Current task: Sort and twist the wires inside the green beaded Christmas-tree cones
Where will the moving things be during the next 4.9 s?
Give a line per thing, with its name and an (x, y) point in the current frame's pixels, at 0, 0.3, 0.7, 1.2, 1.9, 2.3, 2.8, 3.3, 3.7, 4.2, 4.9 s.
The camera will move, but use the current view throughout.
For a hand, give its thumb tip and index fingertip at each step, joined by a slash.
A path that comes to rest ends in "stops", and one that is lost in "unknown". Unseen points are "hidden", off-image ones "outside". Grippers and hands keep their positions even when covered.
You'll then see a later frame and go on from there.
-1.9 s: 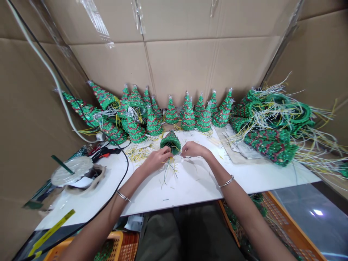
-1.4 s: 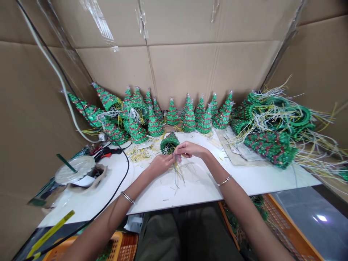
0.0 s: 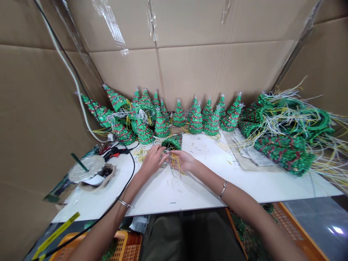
left hand: (167, 155)/(167, 149) (165, 156)/(166, 154) (157, 151)/(158, 149) (178, 147)/(180, 138) (170, 137)/(170, 138) (169, 141)/(168, 144) (172, 142)/(174, 142) (173, 142)/(175, 143) (172, 141)/(168, 139) (169, 140)/(169, 140) (142, 134)/(146, 136)
right hand: (170, 153)/(168, 153) (172, 153)/(172, 153) (183, 148)/(182, 153) (179, 138)/(181, 144) (173, 143)/(176, 138) (177, 151)/(178, 146) (181, 143)/(183, 138) (175, 146)/(172, 139) (170, 144)/(168, 143) (173, 143)/(172, 145) (179, 140)/(178, 144)

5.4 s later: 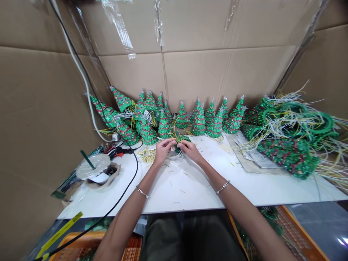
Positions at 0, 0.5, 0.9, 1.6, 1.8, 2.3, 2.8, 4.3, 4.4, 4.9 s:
left hand: (176, 142)/(176, 140) (174, 140)/(173, 139) (174, 140)/(174, 139) (155, 135)/(154, 136) (161, 135)/(165, 138) (172, 138)/(171, 138) (170, 136)/(169, 136) (172, 134)/(172, 135) (170, 133)/(168, 135) (176, 137)/(176, 137)

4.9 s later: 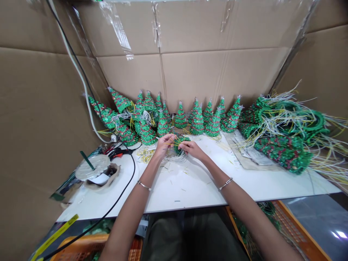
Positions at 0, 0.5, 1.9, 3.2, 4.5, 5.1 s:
left hand: (175, 136)/(175, 137) (166, 134)/(165, 135) unknown

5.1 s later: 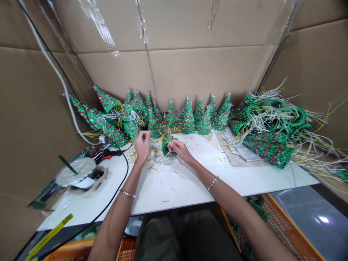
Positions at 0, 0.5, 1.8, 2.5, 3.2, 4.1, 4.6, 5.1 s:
left hand: (149, 133)/(152, 134) (155, 140)/(157, 144) (166, 152)/(163, 142) (163, 148)/(163, 143) (169, 150)/(172, 150) (161, 136)/(162, 136) (166, 138)/(166, 138) (164, 138)/(164, 137)
right hand: (170, 143)/(169, 147) (173, 140)/(172, 145) (170, 144)/(170, 152) (177, 136)/(176, 143) (176, 137)/(174, 140) (175, 138)/(173, 140) (170, 142)/(168, 146) (169, 143)/(166, 141)

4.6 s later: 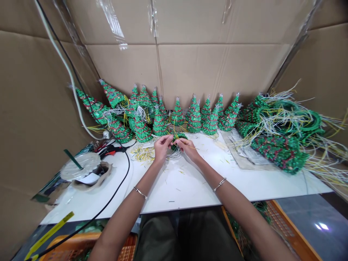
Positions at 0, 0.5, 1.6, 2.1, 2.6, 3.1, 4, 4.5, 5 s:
left hand: (173, 136)/(173, 136) (171, 135)/(170, 135) (167, 134)/(166, 134) (170, 135)/(169, 135) (177, 139)/(176, 140) (176, 137)/(175, 138) (174, 138)/(172, 139) stops

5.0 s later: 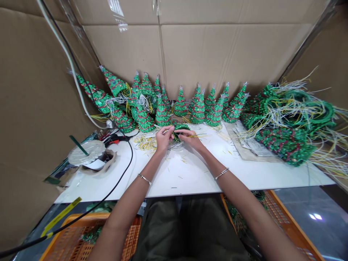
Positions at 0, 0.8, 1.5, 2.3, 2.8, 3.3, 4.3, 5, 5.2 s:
right hand: (178, 136)/(174, 133) (178, 135)/(177, 136) (179, 134)/(177, 135) (179, 132)/(182, 141) (178, 133)/(180, 140) (179, 133)/(179, 132) (182, 130)/(180, 127) (178, 134)/(178, 132) (179, 131)/(178, 132)

